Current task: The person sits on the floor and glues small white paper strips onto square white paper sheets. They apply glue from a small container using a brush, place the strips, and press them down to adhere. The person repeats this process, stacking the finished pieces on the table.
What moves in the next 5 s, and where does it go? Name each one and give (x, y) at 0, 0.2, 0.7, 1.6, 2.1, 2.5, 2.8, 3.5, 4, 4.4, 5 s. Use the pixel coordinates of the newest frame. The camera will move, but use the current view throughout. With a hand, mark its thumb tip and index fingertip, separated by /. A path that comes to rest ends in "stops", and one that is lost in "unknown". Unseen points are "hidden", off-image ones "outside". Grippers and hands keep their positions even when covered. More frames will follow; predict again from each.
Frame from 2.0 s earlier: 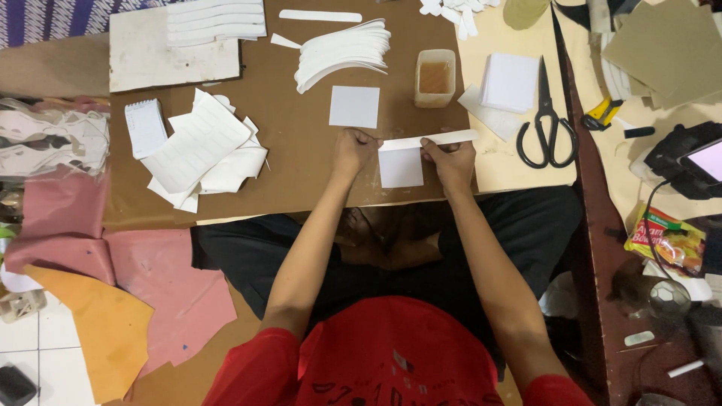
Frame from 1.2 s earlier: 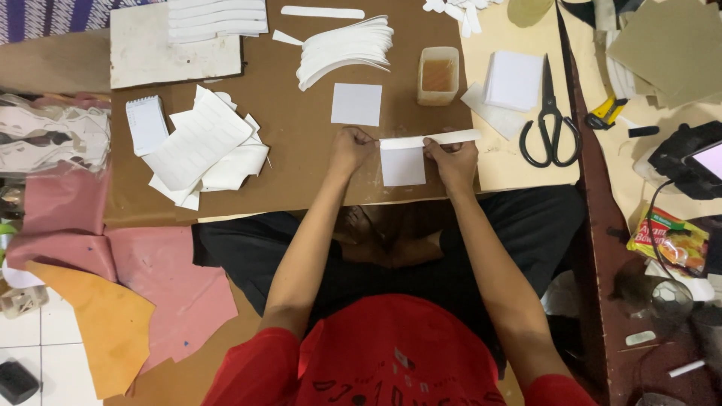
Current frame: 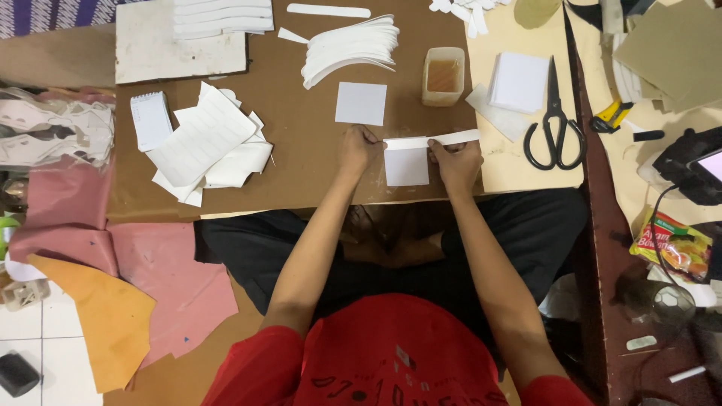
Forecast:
white paper strip: (431, 140) (432, 141) (416, 140) (430, 142) stops
white paper strip: hidden hidden hidden hidden hidden hidden hidden (442, 131) (432, 140) (429, 145) (414, 131)
left hand: (379, 146)/(374, 145) (379, 147)/(374, 145) (376, 144)/(373, 146) (377, 147)/(371, 146) (330, 88)/(323, 85) (318, 81)/(308, 81) (318, 76)/(314, 76) (401, 119)/(399, 114) (389, 148)/(395, 131) (389, 151)/(391, 134) (353, 137)/(352, 125)
right hand: (434, 148)/(453, 135) (437, 146)/(472, 127) (398, 142)/(423, 128) (422, 144)/(454, 125) (475, 140)/(498, 122) (475, 148)/(498, 131) (478, 149)/(502, 132) (419, 153)/(432, 107) (435, 150)/(431, 128) (434, 156)/(429, 133) (453, 142)/(454, 113)

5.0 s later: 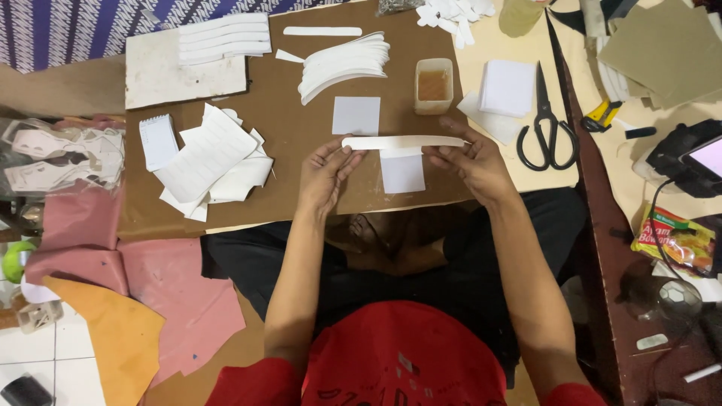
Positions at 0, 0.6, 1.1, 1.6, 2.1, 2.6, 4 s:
white paper strip: (406, 141) (429, 148) (433, 165) (426, 158) stops
left hand: (348, 149)/(347, 138) (370, 154)/(369, 145) (381, 173)/(378, 172) (375, 169)/(372, 167) (375, 169)/(373, 169) (382, 171)/(372, 171) (383, 164)/(369, 167)
right hand: (444, 150)/(444, 122) (442, 146)/(446, 119) (422, 165)/(436, 155) (421, 161)/(435, 155) (420, 162)/(434, 157) (421, 163)/(435, 158) (427, 165)/(440, 159)

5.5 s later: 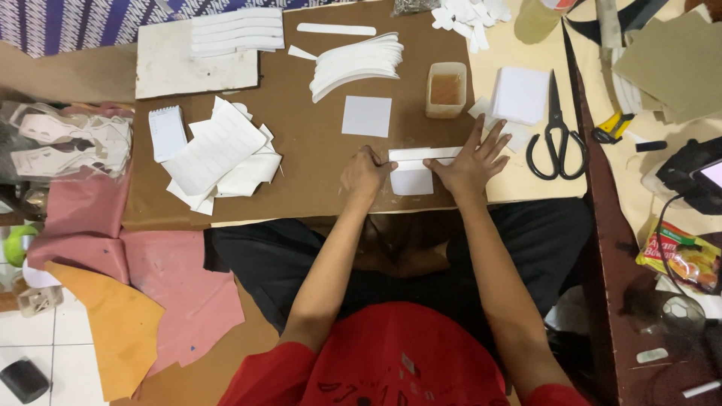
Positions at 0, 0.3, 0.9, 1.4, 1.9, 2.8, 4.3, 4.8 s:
white paper strip: hidden hidden hidden (428, 147) (440, 174) (451, 191) (439, 172) (439, 173)
left hand: (393, 167)/(377, 168) (367, 139)/(364, 145) (325, 92)/(320, 92) (398, 142)/(396, 128) (430, 204)/(432, 182) (411, 196)/(409, 190) (380, 174)/(392, 171) (386, 172)/(392, 170)
right hand: (430, 164)/(482, 116) (441, 152)/(477, 118) (479, 164)/(497, 146) (415, 157)/(462, 104) (438, 147)/(451, 131) (431, 190)/(439, 179) (424, 173)/(437, 171) (423, 174)/(436, 170)

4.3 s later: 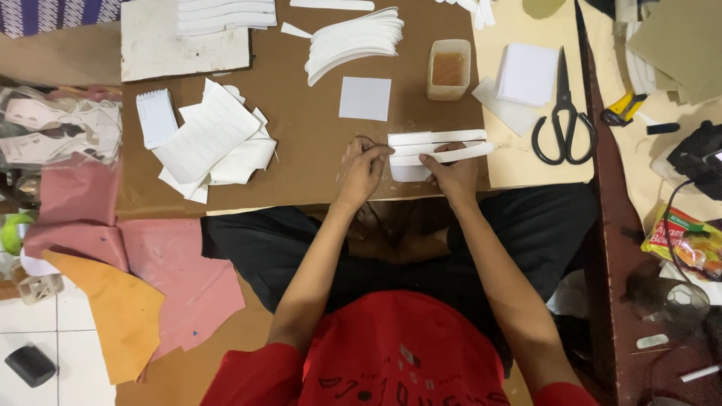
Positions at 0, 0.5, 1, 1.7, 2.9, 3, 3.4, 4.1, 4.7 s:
left hand: (379, 159)/(391, 155) (385, 157)/(391, 154) (390, 160)/(391, 155) (384, 159)/(391, 153) (393, 163)/(392, 154) (393, 163)/(391, 155) (392, 163)/(391, 156) (389, 161)/(391, 153) (388, 154)/(389, 148)
right hand: (425, 158)/(438, 155) (424, 159)/(438, 155) (423, 160)/(438, 156) (423, 160)/(436, 155) (438, 160)/(453, 154) (438, 161)/(453, 154) (451, 145)/(524, 121) (422, 158)/(479, 107) (430, 157)/(474, 109)

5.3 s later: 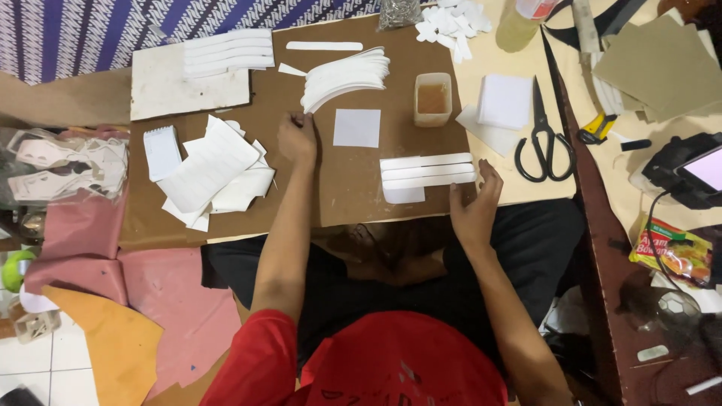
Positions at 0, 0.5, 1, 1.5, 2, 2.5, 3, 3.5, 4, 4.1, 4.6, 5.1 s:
white paper strip: hidden hidden (335, 113) (421, 194) (414, 237) (419, 203) (412, 196) stops
left hand: (309, 116)/(304, 121) (309, 118)/(302, 123) (322, 118)/(320, 114) (394, 203)/(390, 172) (393, 235)/(399, 232) (376, 197)/(381, 189) (367, 197)/(383, 193) (374, 194)/(382, 192) (380, 195)/(382, 193) stops
right hand: (454, 186)/(479, 161) (457, 194)/(482, 169) (450, 179)/(479, 154) (412, 173)/(422, 153) (418, 213)/(438, 177) (423, 201)/(419, 177) (418, 195)/(414, 169) stops

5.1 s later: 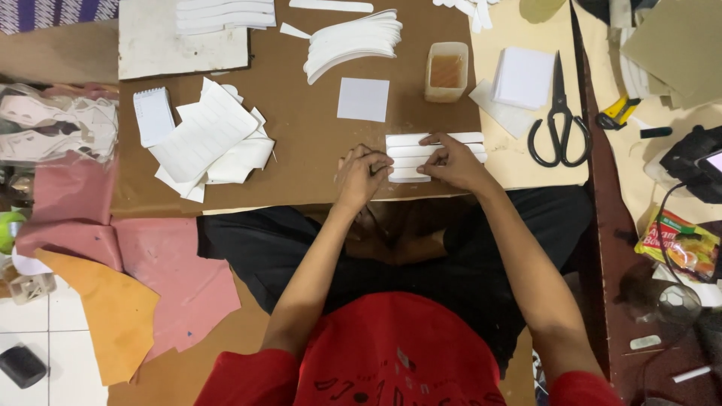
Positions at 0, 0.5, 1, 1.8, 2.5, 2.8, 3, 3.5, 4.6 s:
white paper strip: (426, 138) (426, 138) (426, 138) (426, 138) (426, 138) (426, 138) (426, 138) (438, 134) (442, 132)
white paper strip: (426, 150) (426, 150) (426, 150) (426, 150) (426, 150) (426, 150) (426, 150) (439, 145) (445, 144)
white paper strip: (420, 161) (420, 161) (420, 161) (420, 161) (420, 161) (420, 161) (420, 161) (444, 158) (454, 154)
white paper strip: (417, 173) (422, 172) (422, 172) (429, 171) (419, 169) (417, 170) (418, 166) (431, 166) (437, 166)
square white paper sheet: (410, 179) (410, 179) (410, 179) (410, 179) (410, 179) (410, 179) (410, 179) (414, 174) (423, 172)
left hand: (391, 171)/(390, 166) (389, 171)/(390, 166) (390, 172)/(391, 166) (387, 171)/(383, 165) (389, 169)/(379, 159) (395, 162)/(379, 151) (396, 151)/(380, 147) (392, 152)/(384, 151) (409, 165)/(396, 143)
right hand: (424, 172)/(422, 146) (433, 174)/(433, 148) (434, 175)/(433, 148) (398, 172)/(422, 130) (425, 171)/(451, 129) (423, 169)/(444, 126) (425, 166)/(449, 126) (426, 166)/(451, 125) (488, 138)/(502, 130)

